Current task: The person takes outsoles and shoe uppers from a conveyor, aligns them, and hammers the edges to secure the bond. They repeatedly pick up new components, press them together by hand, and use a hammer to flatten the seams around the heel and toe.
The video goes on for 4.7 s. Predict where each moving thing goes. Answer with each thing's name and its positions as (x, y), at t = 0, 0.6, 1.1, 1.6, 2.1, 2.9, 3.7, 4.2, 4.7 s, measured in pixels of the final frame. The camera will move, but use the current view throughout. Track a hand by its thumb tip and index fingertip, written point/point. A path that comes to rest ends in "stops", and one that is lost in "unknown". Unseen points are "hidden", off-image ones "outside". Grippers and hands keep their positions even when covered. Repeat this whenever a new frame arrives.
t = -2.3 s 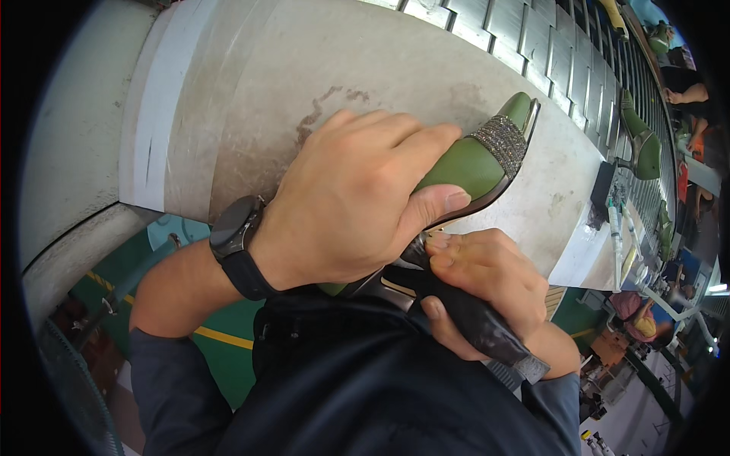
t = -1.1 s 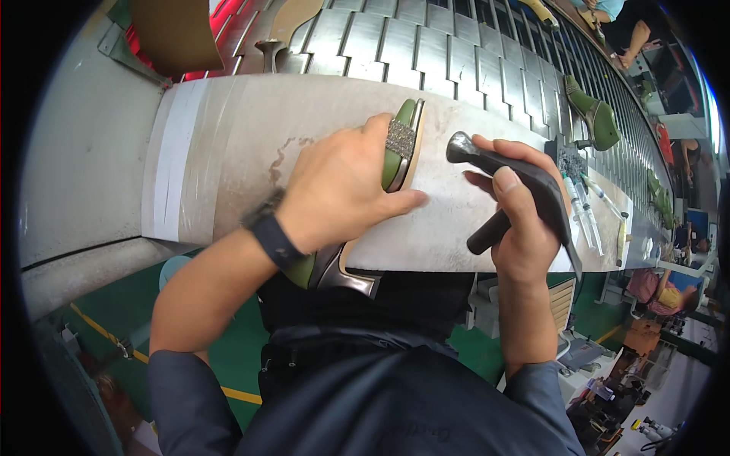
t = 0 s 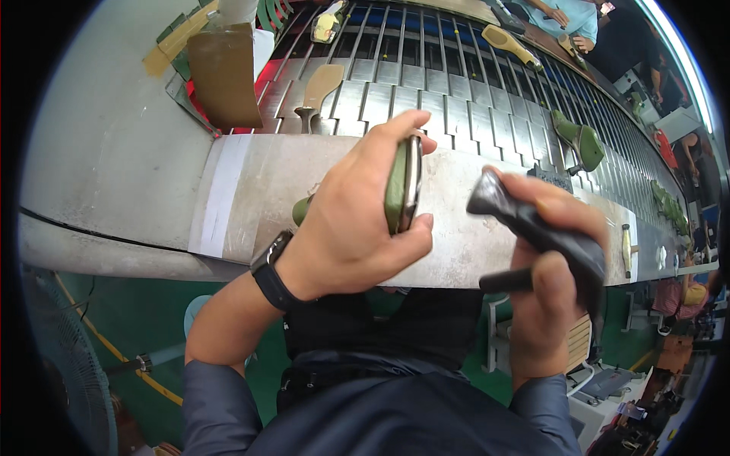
green high-heeled shoe with glitter strap: (397, 192) (341, 257) (323, 225) (323, 225) (323, 225) (321, 226) (322, 221) (326, 217) (329, 225)
black cobbler's hammer: (559, 242) (524, 238) (422, 282) (420, 264) (414, 271) (404, 284) (411, 258) (414, 253) (391, 168)
left hand: (416, 215)/(423, 121) (407, 283)/(412, 207) (376, 280)/(335, 234) (372, 282)/(338, 241) (368, 278)/(341, 243) (349, 264)/(341, 241) (371, 277)/(337, 233) (371, 271)/(342, 237) (380, 283)/(347, 244)
right hand: (525, 252)/(522, 195) (490, 270)/(474, 220) (399, 272)/(393, 258) (399, 258)/(390, 244) (393, 279)/(389, 257) (378, 293)/(372, 263) (405, 259)/(408, 235) (383, 264)/(383, 236) (363, 189)/(360, 184)

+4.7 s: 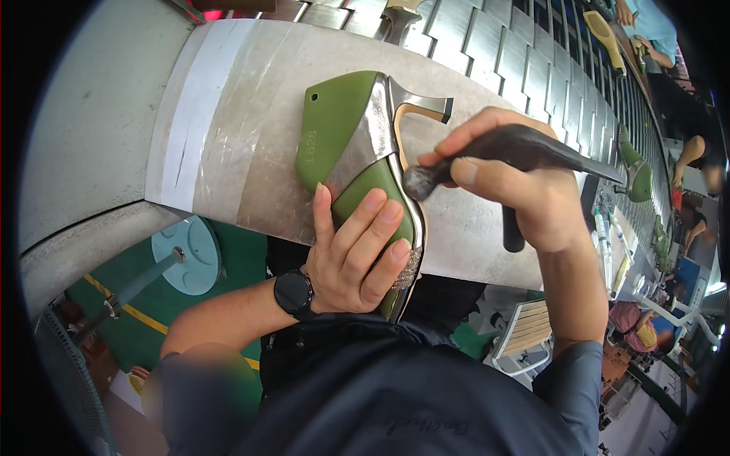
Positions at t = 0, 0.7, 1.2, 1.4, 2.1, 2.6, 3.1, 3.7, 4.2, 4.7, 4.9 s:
green high-heeled shoe with glitter strap: (367, 182) (412, 218) (414, 219) (414, 220) (422, 231) (417, 227) (416, 228) (422, 226) (426, 222) stops
black cobbler's hammer: (513, 154) (528, 198) (523, 155) (528, 187) (530, 204) (540, 285) (544, 277) (571, 320) (536, 310) (581, 301) (548, 274)
left hand: (417, 270)/(404, 237) (402, 278)/(412, 128) unknown
right hand: (461, 169)/(448, 149) (546, 158)/(512, 158) (526, 105)/(495, 121) (531, 143)/(503, 159) (544, 163)/(515, 168) (566, 270)/(547, 256) (577, 267)/(547, 247) (580, 315)/(556, 288) (557, 304)/(534, 272) (607, 298)/(582, 274) (558, 252)/(535, 247)

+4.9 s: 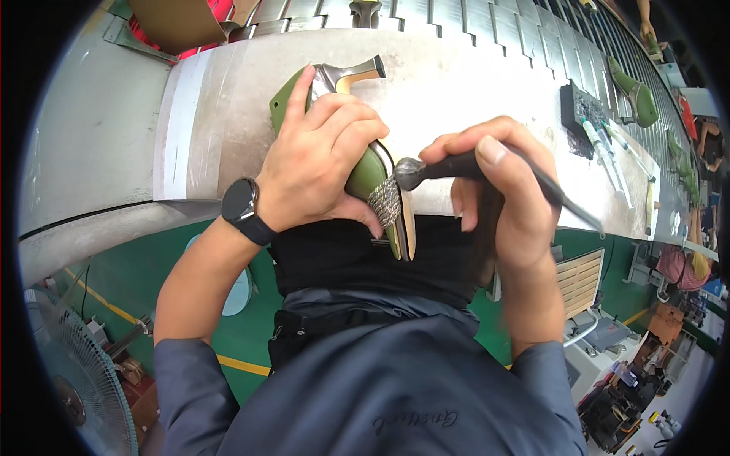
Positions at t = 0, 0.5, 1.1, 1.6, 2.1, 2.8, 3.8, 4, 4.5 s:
green high-heeled shoe with glitter strap: (356, 162) (357, 71) (500, 3) (521, 6) stops
black cobbler's hammer: (488, 171) (508, 132) stops
tan outsole with silver heel: (365, 11) (365, 11) (365, 11) (430, 15) (420, 50) (422, 26) (438, 64) (436, 64) (432, 75)
shoe upper on green last: hidden outside outside outside outside outside (246, 124) (236, 133) (156, 105)
left hand: (375, 220)/(384, 127) (255, 48)/(387, 34) (377, 39)/(355, 24) (457, 20)/(449, 14) outside outside (217, 191)/(191, 175) (216, 191)/(192, 176) (113, 92)/(123, 65)
right hand: (484, 136)/(457, 143) (418, 185)/(458, 106) (505, 10)/(526, 15) (464, 6)/(454, 14) (466, 24)/(466, 23) (496, 9)/(473, 10) (386, 78)/(383, 118) (406, 62)/(406, 117) (403, 96)/(407, 117)

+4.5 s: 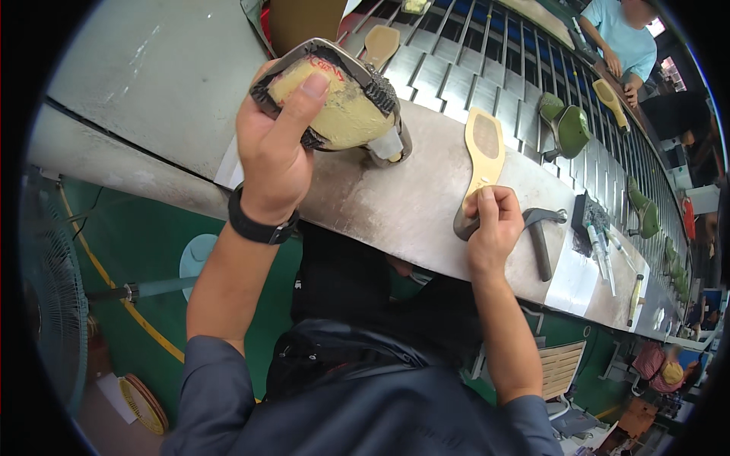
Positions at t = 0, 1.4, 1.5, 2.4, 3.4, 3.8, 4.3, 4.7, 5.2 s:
tan outsole with silver heel: (484, 165) (567, 158) (560, 132) (533, 241) (485, 275) (490, 279) (521, 290) (544, 240) (561, 262)
shoe upper on green last: (348, 112) (467, 170) (469, 171) (435, 156) (452, 171) (456, 178) (430, 250) (458, 200) (455, 228)
left hand: (319, 73)/(321, 54) (429, 117)/(466, 89) (432, 118)/(468, 92) (447, 78)/(458, 42) (470, 295)/(496, 148) (492, 224)/(495, 152) (474, 162)/(526, 166) (498, 85)/(536, 104) (494, 161)/(523, 128)
right hand: (479, 183)/(475, 198) (541, 148)/(511, 130) (532, 131)/(492, 121) (524, 228)/(494, 218) (460, 280)/(424, 274) (459, 284)/(424, 280) (485, 276)/(442, 276) (531, 216)/(484, 209) (517, 245)/(473, 240)

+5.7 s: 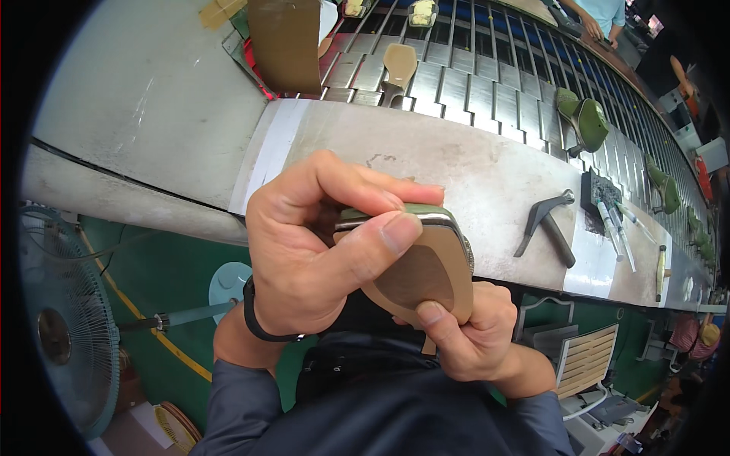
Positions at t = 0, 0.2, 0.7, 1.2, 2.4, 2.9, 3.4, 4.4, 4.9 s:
tan outsole with silver heel: (422, 279) (396, 291) (361, 271) (333, 250) (479, 248) (398, 242) (433, 278) (405, 262) (415, 228)
shoe upper on green last: (424, 219) (416, 232) (400, 226) (366, 214) (505, 183) (417, 219) (421, 202) (393, 223) (389, 221)
left hand: (404, 219)/(379, 210) (405, 227)/(362, 214) (382, 213)/(341, 185) (291, 136)/(280, 144) (374, 89)/(416, 108) (329, 124)/(374, 142) (381, 133)/(435, 164) (343, 153)/(428, 178) (409, 118)/(430, 136)
right hand: (412, 304)/(412, 309) (401, 309)/(393, 313) (372, 308)/(398, 313) (365, 290)/(394, 294) (496, 212)/(507, 157) (456, 294)/(461, 266) (437, 237)/(439, 209) (415, 225)/(418, 205) (424, 172)/(422, 150)

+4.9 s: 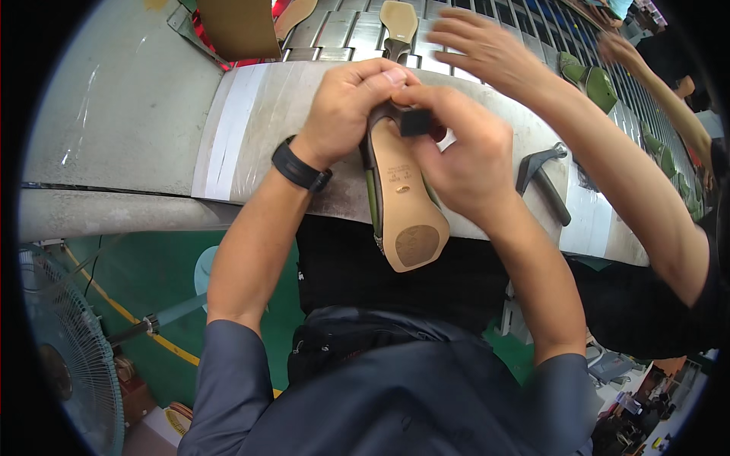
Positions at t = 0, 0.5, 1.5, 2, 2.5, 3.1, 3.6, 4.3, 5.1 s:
tan outsole with silver heel: (405, 188) (421, 206) (445, 200) (449, 200) (451, 199) (463, 199) (454, 193) (418, 195) (420, 185)
shoe upper on green last: (374, 182) (393, 196) (414, 199) (420, 202) (421, 200) (434, 197) (424, 194) (409, 164) (408, 155)
left hand: (391, 64)/(415, 85) (415, 67)/(438, 98) (442, 69)/(445, 95) (441, 57)/(434, 104) (417, 47)/(448, 89) (443, 50)/(438, 106) (438, 55)/(451, 97) (326, 191)/(321, 137) (401, 188)/(381, 162)
right hand: (412, 124)/(409, 98) (419, 134)/(444, 120) (434, 172)/(459, 185) (434, 169)/(466, 185) (441, 160)/(440, 145) (443, 137)/(445, 146) (444, 172)/(441, 144) (436, 203)/(448, 139) (438, 176)/(443, 119)

